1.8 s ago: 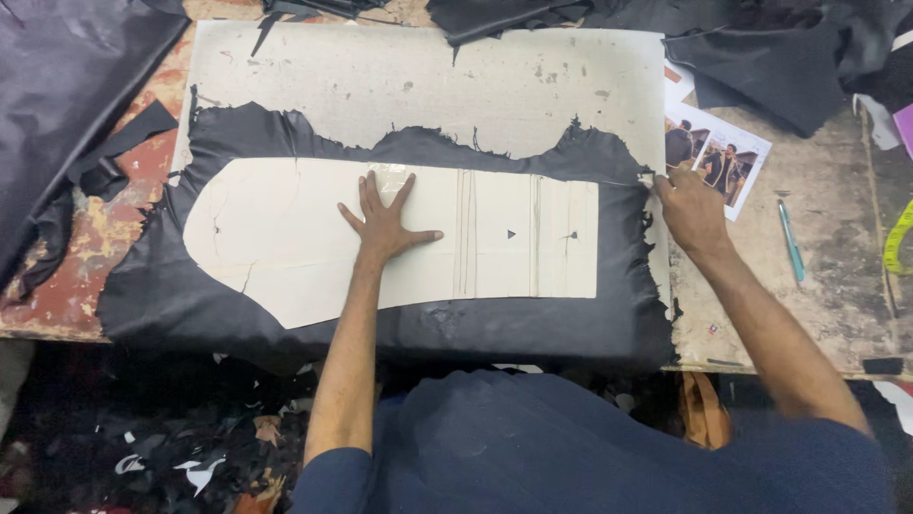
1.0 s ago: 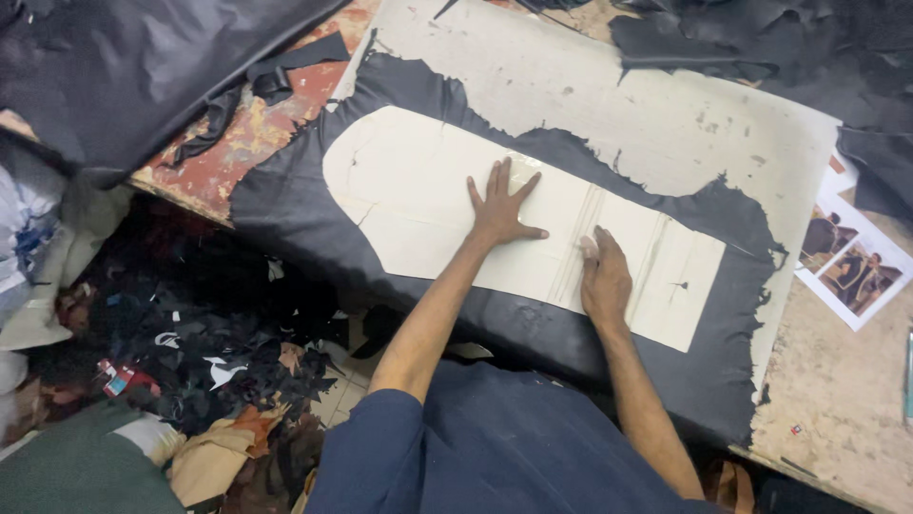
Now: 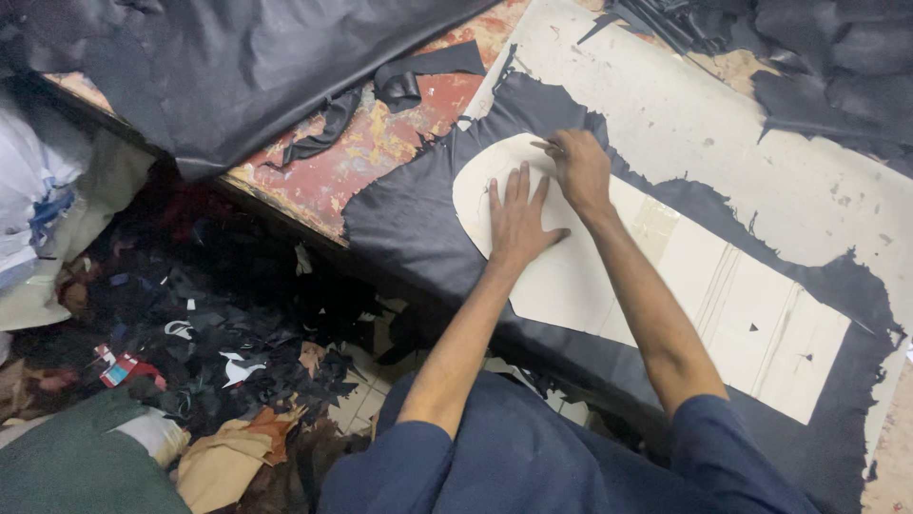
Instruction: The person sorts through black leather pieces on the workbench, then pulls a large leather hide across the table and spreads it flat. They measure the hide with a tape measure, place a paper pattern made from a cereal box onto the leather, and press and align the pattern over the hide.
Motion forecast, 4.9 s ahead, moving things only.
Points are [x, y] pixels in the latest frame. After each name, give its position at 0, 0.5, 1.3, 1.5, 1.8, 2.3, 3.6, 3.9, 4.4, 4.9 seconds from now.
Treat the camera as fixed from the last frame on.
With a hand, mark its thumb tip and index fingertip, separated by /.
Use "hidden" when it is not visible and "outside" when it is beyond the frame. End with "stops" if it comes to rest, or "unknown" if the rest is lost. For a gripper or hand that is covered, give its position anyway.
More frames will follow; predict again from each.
small thin marking tool: [544, 146] [513, 140] [466, 166] [454, 184] [506, 195] [601, 215] [575, 281] [523, 305] [496, 257] [464, 202]
left hand: [567, 235]/[544, 176] [575, 238]/[547, 182] [571, 238]/[537, 188] [571, 237]/[538, 180] [569, 232]/[543, 174] [571, 232]/[543, 172] [556, 234]/[545, 176] [532, 242]/[546, 178] [559, 202]/[555, 166] [566, 209]/[555, 161]
right hand: [545, 148]/[548, 136] [517, 140]/[517, 132] [477, 171]/[465, 161] [467, 186]/[451, 177] [470, 200]/[466, 173] [591, 214]/[596, 200] [557, 272]/[565, 259] [511, 307]/[515, 287] [495, 269]/[495, 257] [440, 191]/[443, 170]

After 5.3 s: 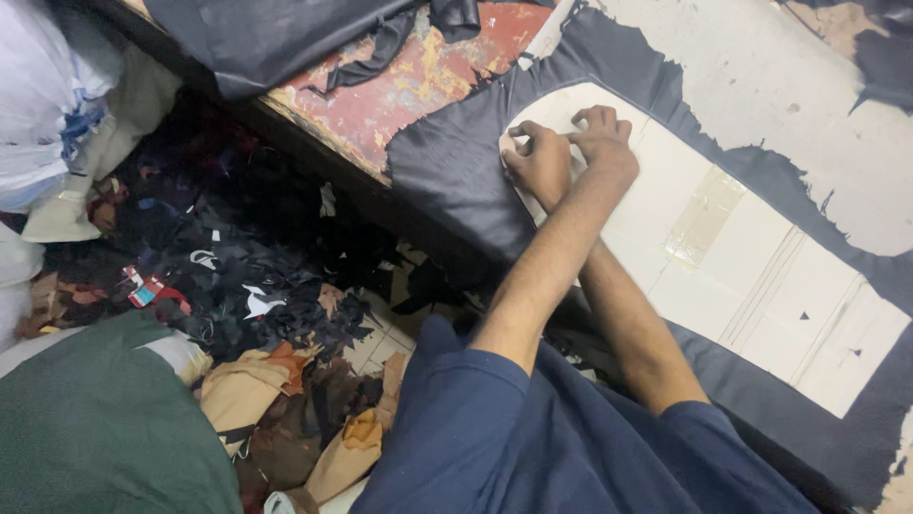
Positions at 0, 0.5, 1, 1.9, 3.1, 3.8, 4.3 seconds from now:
small thin marking tool: [519, 144] [562, 280] [807, 367] [848, 382] [819, 355] [822, 355] [828, 358]
left hand: [620, 163]/[617, 115] [594, 171]/[609, 127] [575, 208]/[598, 154] [579, 226]/[588, 150] [583, 227]/[604, 146] stops
right hand: [498, 140]/[504, 123] [553, 282]/[556, 270] [793, 345]/[802, 350] [848, 357]/[853, 355] [815, 340]/[844, 325] [817, 340]/[838, 326] [824, 346]/[861, 327]

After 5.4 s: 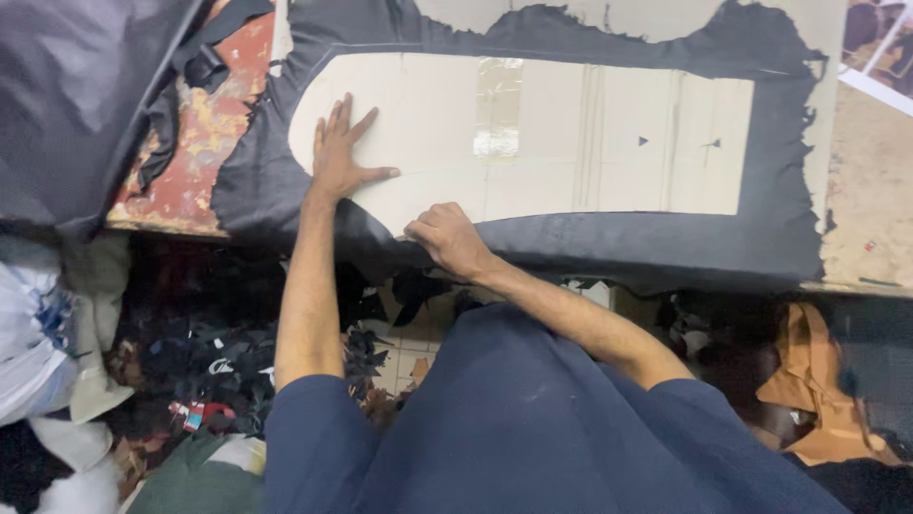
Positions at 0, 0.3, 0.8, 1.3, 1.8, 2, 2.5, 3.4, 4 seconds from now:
small thin marking tool: [409, 234] [541, 214] [730, 215] [750, 222] [633, 224] [608, 227] [647, 232] [741, 224] [758, 85]
left hand: [408, 175]/[382, 99] [405, 178]/[382, 102] [404, 178]/[381, 103] [400, 175]/[377, 104] [388, 188]/[368, 117] [387, 192]/[368, 121] [384, 194]/[367, 123] [671, 224]/[705, 146] [664, 234]/[714, 153]
right hand: [413, 238]/[410, 231] [557, 218]/[544, 210] [747, 211]/[738, 209] [746, 223]/[751, 215] [643, 231]/[636, 219] [617, 231]/[612, 222] [667, 243]/[654, 227] [734, 228]/[753, 211] [745, 99]/[763, 64]

